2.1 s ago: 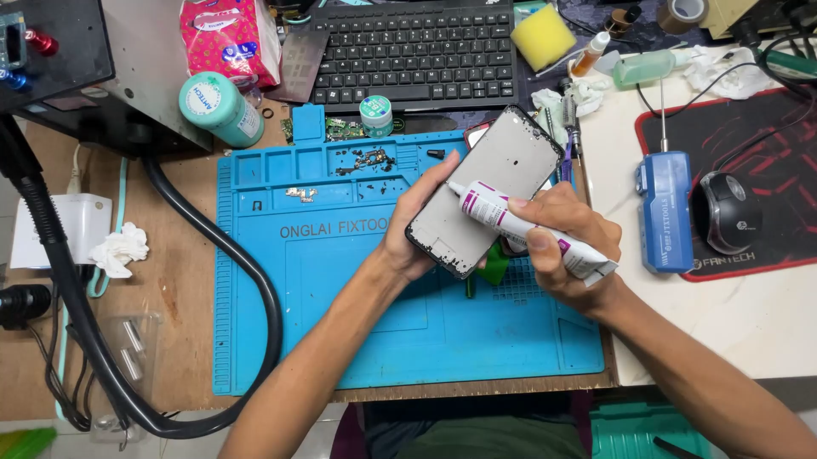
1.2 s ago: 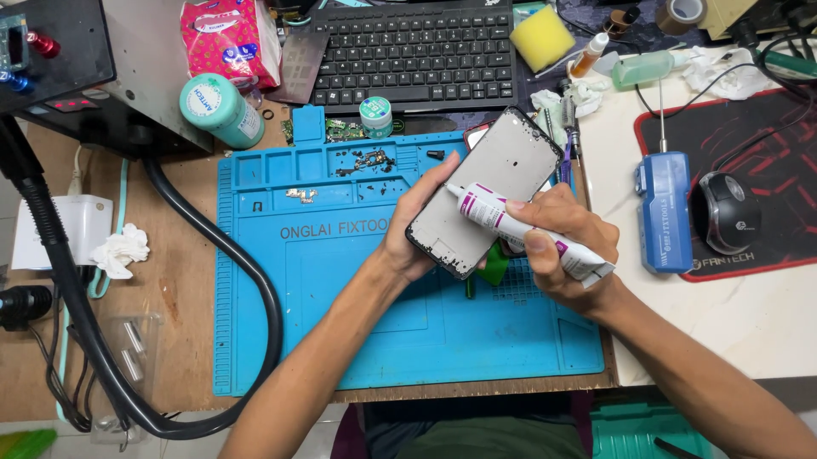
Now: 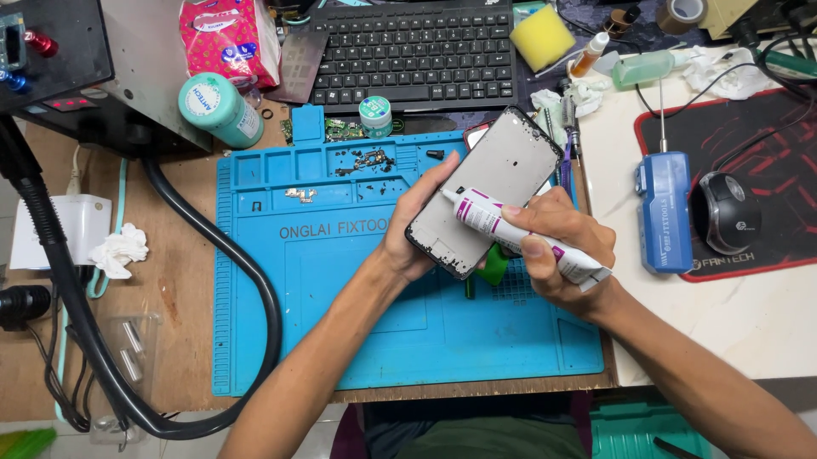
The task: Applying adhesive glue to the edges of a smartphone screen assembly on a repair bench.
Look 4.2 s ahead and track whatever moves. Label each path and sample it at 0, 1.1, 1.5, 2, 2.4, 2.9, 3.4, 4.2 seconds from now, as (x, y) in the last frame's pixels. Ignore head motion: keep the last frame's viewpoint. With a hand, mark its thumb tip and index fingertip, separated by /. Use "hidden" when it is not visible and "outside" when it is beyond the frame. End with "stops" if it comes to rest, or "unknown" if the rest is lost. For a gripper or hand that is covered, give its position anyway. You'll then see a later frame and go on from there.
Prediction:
white and purple glue tube: (526, 237) (521, 240) (518, 242) (525, 236) (524, 239) (515, 246) (515, 246) (572, 221)
right hand: (529, 236)/(511, 216) (524, 241)/(507, 218) (520, 244)/(504, 221) (528, 238)/(511, 214) (527, 241)/(511, 217) (515, 248)/(499, 228) (518, 249)/(500, 226) (586, 222)/(568, 195)

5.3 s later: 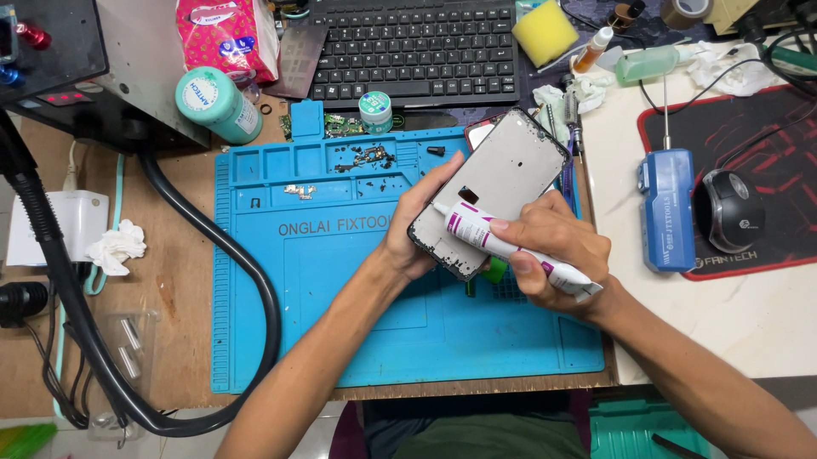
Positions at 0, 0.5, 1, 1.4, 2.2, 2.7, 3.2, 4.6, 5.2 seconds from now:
gray smartphone frame with black edges: (488, 194) (488, 194) (482, 204) (469, 210) (478, 229) stops
white and purple glue tube: (514, 249) (520, 244) (587, 209) (590, 200) (578, 205) stops
left hand: (458, 158)/(496, 187) (459, 151)/(506, 189) (450, 167)/(489, 184) (440, 182)/(511, 179) (458, 166)/(523, 188) (399, 174)/(439, 187) (400, 184)/(439, 197) (400, 194)/(438, 207) (403, 195)/(439, 208)
right hand: (516, 251)/(498, 228) (520, 247)/(505, 222) (596, 202)/(585, 177) (598, 195)/(589, 166) (587, 198)/(580, 171) (587, 198)/(578, 170) (582, 200)/(573, 175) stops

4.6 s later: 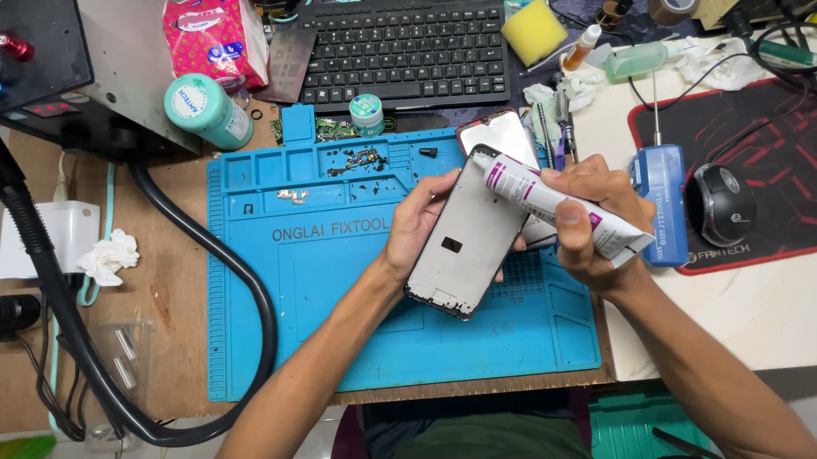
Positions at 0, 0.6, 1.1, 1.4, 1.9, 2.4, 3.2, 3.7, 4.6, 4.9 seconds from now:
white and purple glue tube: (562, 208) (562, 208) (560, 208) (564, 207) (558, 211) (558, 209) (555, 212) (551, 213) (547, 220) (544, 222)
right hand: (568, 204)/(560, 179) (570, 206)/(560, 179) (568, 205)/(558, 182) (572, 204)/(561, 181) (563, 207)/(552, 186) (564, 205)/(555, 184) (561, 210)/(548, 185) (557, 210)/(543, 186) (553, 217)/(536, 194) (551, 220)/(534, 197)

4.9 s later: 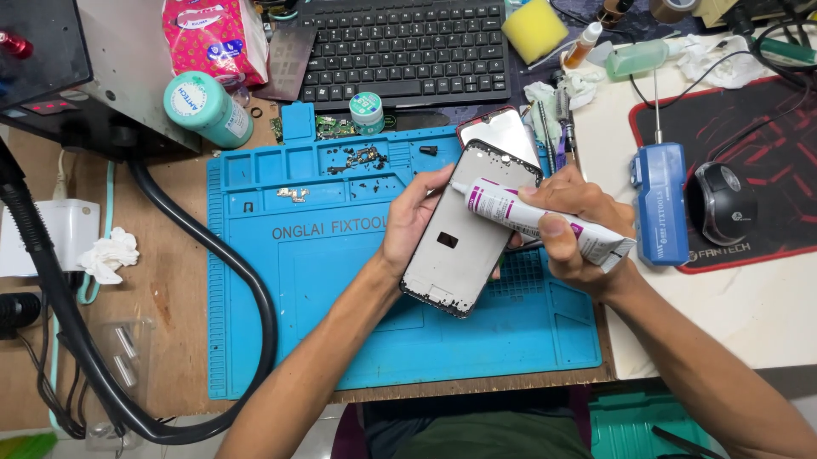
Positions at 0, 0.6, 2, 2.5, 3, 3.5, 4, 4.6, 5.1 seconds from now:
white and purple glue tube: (544, 221) (541, 222) (536, 228) (536, 227) (537, 226) (533, 230) (528, 233) (527, 237) (530, 230)
right hand: (551, 219)/(534, 195) (545, 218)/(529, 198) (539, 226)/(526, 208) (540, 225)/(526, 208) (542, 222)/(528, 206) (536, 228)/(521, 207) (531, 231)/(511, 210) (528, 234)/(510, 212) (532, 227)/(513, 207)

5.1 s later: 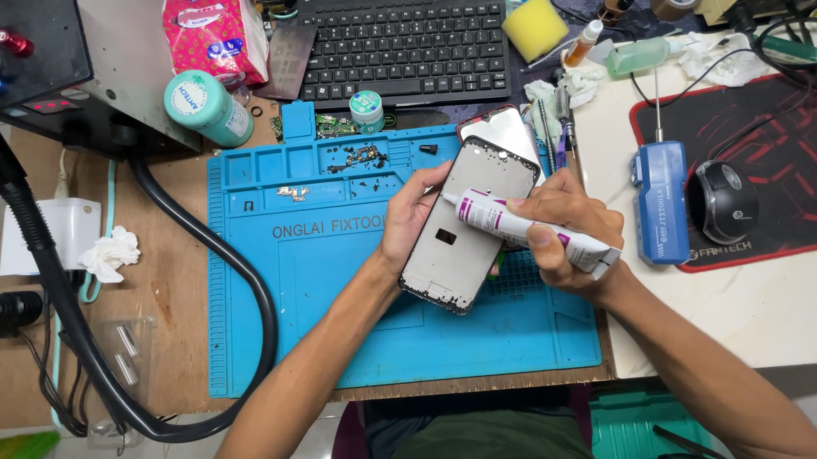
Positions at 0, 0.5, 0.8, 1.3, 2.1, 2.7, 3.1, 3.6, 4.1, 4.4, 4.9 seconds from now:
gray smartphone frame with black edges: hidden (466, 224) (466, 224) (471, 211) (500, 185) (502, 188) (501, 188) (501, 189) (501, 189) (498, 186) (499, 181)
white and purple glue tube: (531, 229) (571, 213) (554, 217) (605, 160) (521, 202) (518, 205) (518, 204) (519, 204) (520, 201) (527, 203) (522, 211)
right hand: (534, 226)/(514, 206) (580, 214)/(558, 187) (564, 210)/(548, 187) (616, 166)/(595, 134) (515, 206)/(516, 173) (511, 209)/(507, 182) (514, 207)/(508, 178) (515, 207)/(509, 178) (515, 206)/(511, 177) (523, 204)/(520, 175) (512, 215)/(509, 188)

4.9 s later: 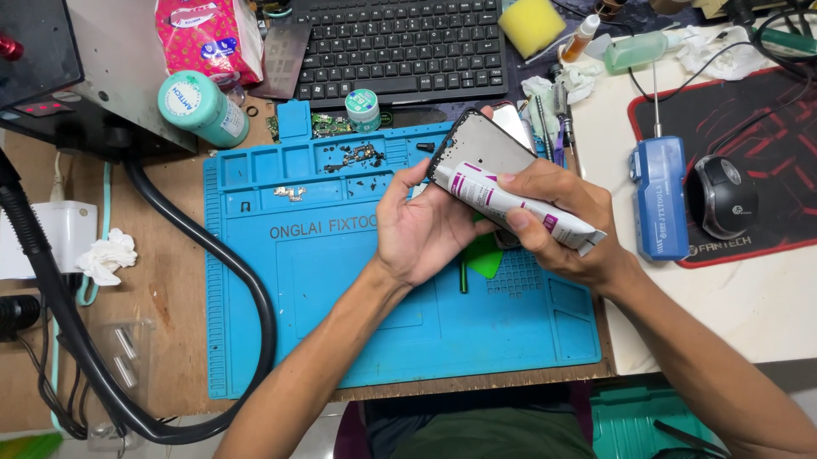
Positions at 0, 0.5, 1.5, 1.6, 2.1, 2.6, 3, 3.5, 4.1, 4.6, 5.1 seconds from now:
white and purple glue tube: (521, 208) (519, 207) (522, 205) (520, 206) (521, 205) (523, 204) (527, 203) (529, 201) (533, 201) stops
right hand: (511, 212)/(507, 185) (511, 211)/(504, 187) (513, 209)/(506, 185) (513, 208)/(507, 184) (514, 208)/(507, 183) (517, 206)/(511, 185) (519, 205)/(514, 183) (521, 204)/(517, 183) (527, 203)/(525, 180) stops

